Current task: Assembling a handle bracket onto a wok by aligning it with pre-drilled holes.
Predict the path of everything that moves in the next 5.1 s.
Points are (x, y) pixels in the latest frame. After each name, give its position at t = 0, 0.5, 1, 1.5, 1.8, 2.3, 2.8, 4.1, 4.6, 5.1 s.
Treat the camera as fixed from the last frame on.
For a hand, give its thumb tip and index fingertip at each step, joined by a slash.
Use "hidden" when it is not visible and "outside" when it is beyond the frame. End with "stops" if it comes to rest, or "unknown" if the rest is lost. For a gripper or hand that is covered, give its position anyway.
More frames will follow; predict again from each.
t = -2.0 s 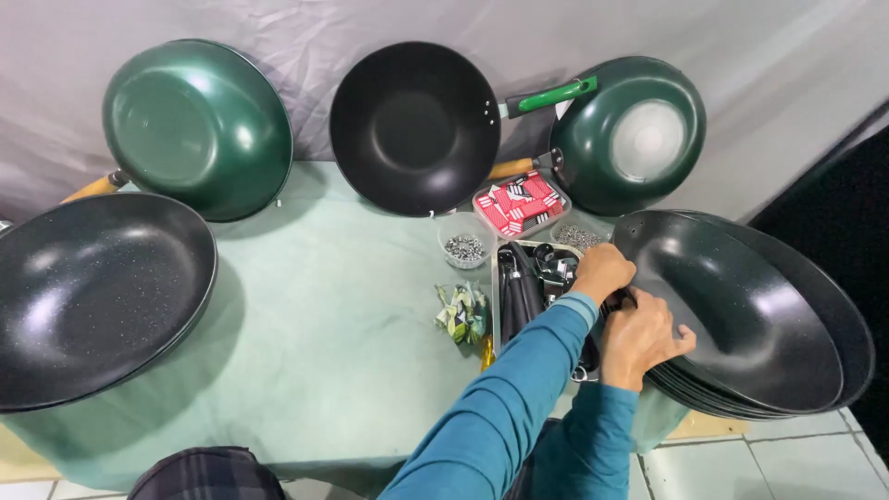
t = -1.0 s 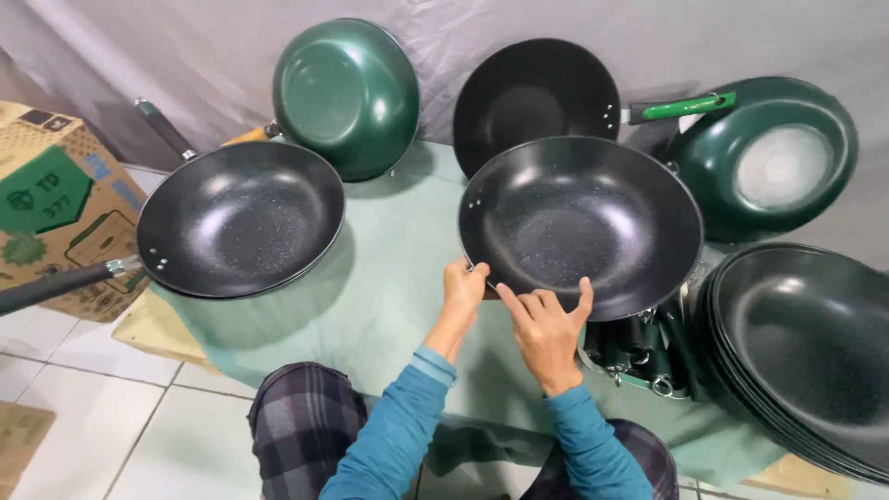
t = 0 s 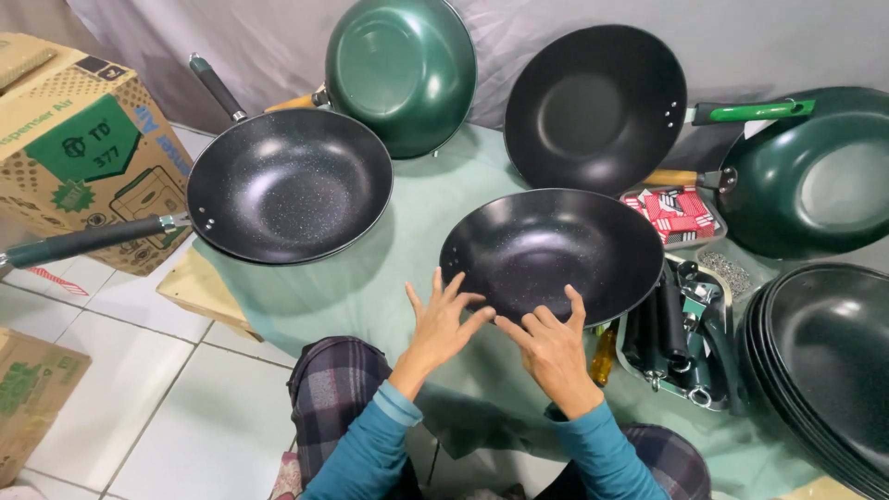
green wok without handle, black inside: (551, 257) (540, 252) (512, 205) (483, 258) (486, 255) (494, 249) (501, 240) (505, 240) (501, 239) (495, 241)
silver metal handle bracket: hidden hidden hidden hidden hidden hidden hidden (708, 307) (715, 317) (590, 283)
left hand: (493, 308)/(481, 302) (512, 315)/(493, 321) (454, 249)/(453, 281) (407, 252)/(418, 252) (408, 240)/(414, 251) (419, 243)/(434, 242) (509, 283)/(522, 294) (502, 284)/(519, 284) (499, 283)/(516, 284) (495, 290)/(512, 294)
right hand: (520, 323)/(501, 318) (540, 307)/(545, 284) (519, 313)/(535, 279) (514, 322)/(531, 280) (504, 336)/(522, 281) (519, 322)/(531, 286) (534, 305)/(543, 277) (706, 320)/(709, 300) (732, 298)/(733, 292) (608, 295)/(608, 280)

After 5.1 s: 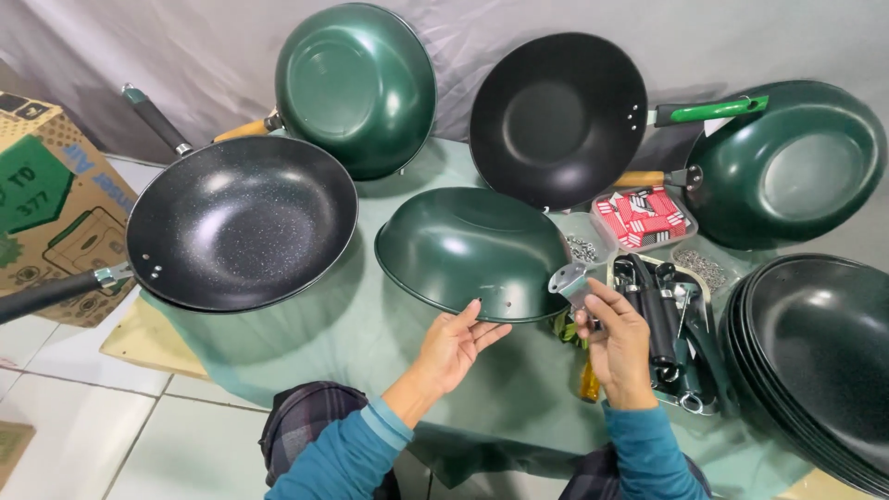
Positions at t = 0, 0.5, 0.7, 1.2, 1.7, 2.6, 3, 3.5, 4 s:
silver metal handle bracket: (571, 287) (499, 312) (498, 313) (496, 321) stops
left hand: (478, 303)/(495, 306) (475, 300)/(501, 305) (483, 306)/(501, 315) (483, 305)/(493, 326) (489, 315)/(493, 324) (487, 316)/(490, 332) (486, 315)/(488, 331) (482, 311)/(488, 326) (484, 314)/(479, 334)
right hand: (590, 299)/(589, 283) (507, 338)/(506, 321) (497, 339)/(504, 317) (515, 333)/(500, 324) (518, 332)/(500, 322) (521, 332)/(496, 318) (517, 329)/(495, 318) stops

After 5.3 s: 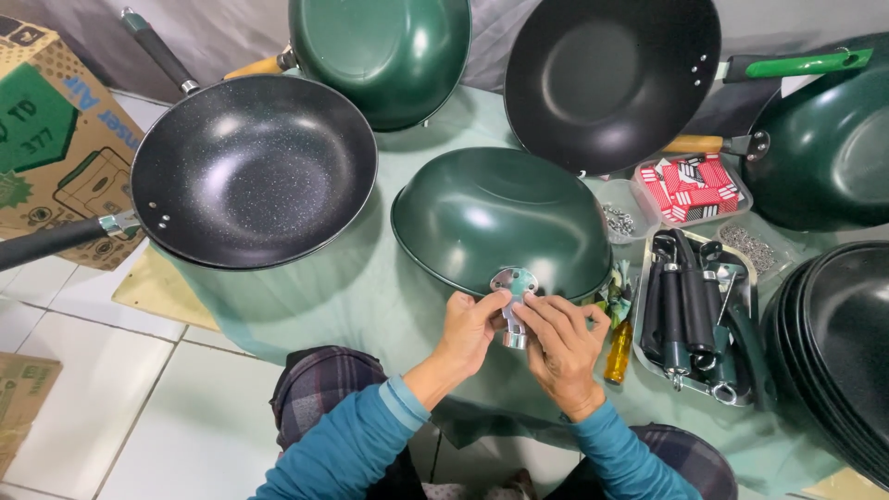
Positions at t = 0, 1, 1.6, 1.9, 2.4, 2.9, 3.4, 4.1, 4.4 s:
silver metal handle bracket: (514, 303) (508, 300) (506, 303) (507, 302) (495, 291) stops
left hand: (510, 293)/(507, 309) (506, 293)/(500, 281) (507, 295)/(499, 283) (507, 292)/(499, 283) (499, 280)/(489, 274) (494, 280)/(485, 271) (498, 279)/(489, 270) (497, 276)/(502, 284) (496, 275)/(500, 284)
right hand: (539, 316)/(517, 305) (538, 317)/(504, 304) (519, 315)/(510, 298) (531, 315)/(517, 303) (584, 291)/(565, 286) (658, 243)/(643, 235) (614, 224)/(612, 211) (613, 226)/(614, 221) (617, 224)/(614, 224)

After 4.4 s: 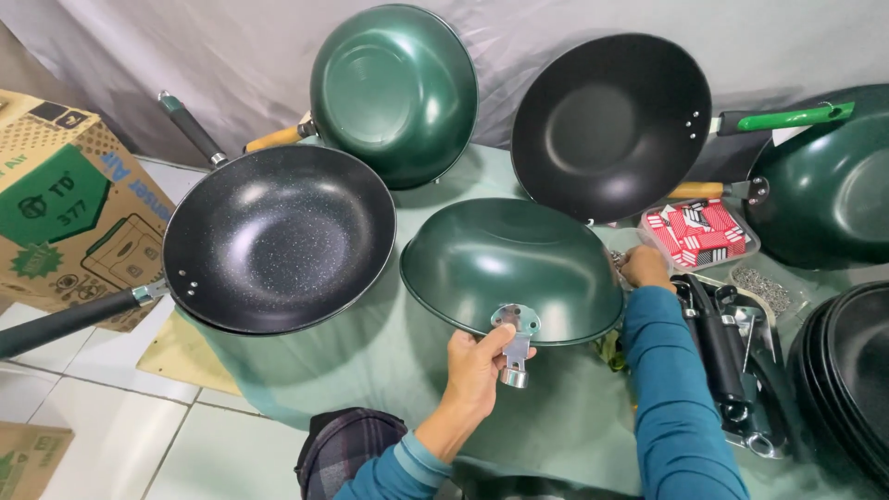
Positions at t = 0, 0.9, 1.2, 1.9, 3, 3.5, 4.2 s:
left hand: (512, 328)/(517, 338) (517, 326)/(523, 335) (513, 328)/(503, 318) (512, 323)/(501, 317) (512, 326)/(501, 317) (508, 328)/(497, 318) (515, 326)/(520, 336)
right hand: (623, 267)/(621, 267) (625, 260)/(626, 258) (629, 268)/(628, 257) (560, 363)/(555, 352) (560, 355)/(561, 349) (640, 274)/(650, 270) (649, 257)/(648, 258)

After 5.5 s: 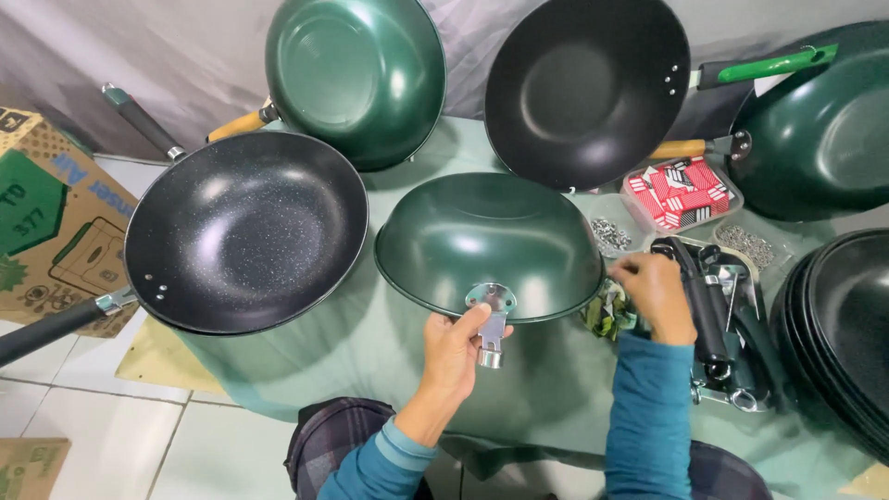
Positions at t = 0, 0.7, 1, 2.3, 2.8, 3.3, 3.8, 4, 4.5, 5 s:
small metal nut: hidden (550, 354) (550, 354) (550, 354) (550, 354) (550, 354) (552, 353) (546, 347) (527, 329) (496, 300)
small silver screw: (608, 271) (569, 327) (523, 328) hidden hidden hidden hidden hidden hidden hidden
left hand: (488, 311)/(479, 300) (491, 311)/(480, 301) (492, 315)/(481, 308) (496, 319)/(482, 315) (501, 319)/(481, 331) (496, 314)/(491, 327) (491, 314)/(500, 317) (490, 312)/(497, 318) (491, 314)/(497, 318) (497, 319)/(495, 328)
right hand: (610, 271)/(610, 272) (574, 337)/(566, 329) (527, 335)/(528, 324) (514, 305)/(511, 291) (509, 327)/(517, 290) (562, 335)/(559, 323) (553, 357)/(551, 350) (556, 361)/(554, 353) (575, 346)/(573, 341) (508, 299)/(496, 289)

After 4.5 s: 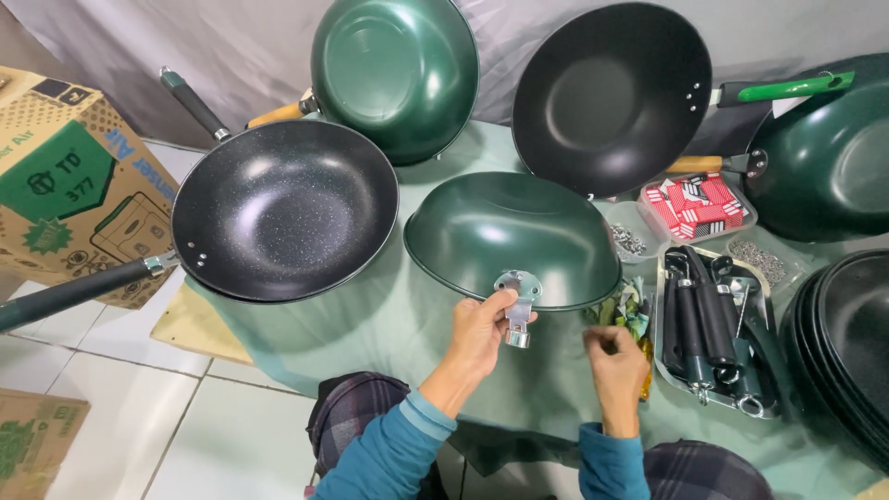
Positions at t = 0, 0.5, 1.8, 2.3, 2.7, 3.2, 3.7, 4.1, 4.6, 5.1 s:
small metal nut: (546, 314) (525, 276) (514, 279) (518, 280) (517, 277) (520, 279) (522, 281) (525, 284) (518, 281) (517, 282)
right hand: (590, 337)/(587, 332) (535, 278)/(525, 267) (522, 283)/(518, 276) (526, 285)/(520, 280) (542, 282)/(520, 275) (556, 279)/(525, 276) (558, 283)/(531, 284) (561, 281)/(535, 288) (533, 283)/(526, 280) (531, 282)/(523, 280)

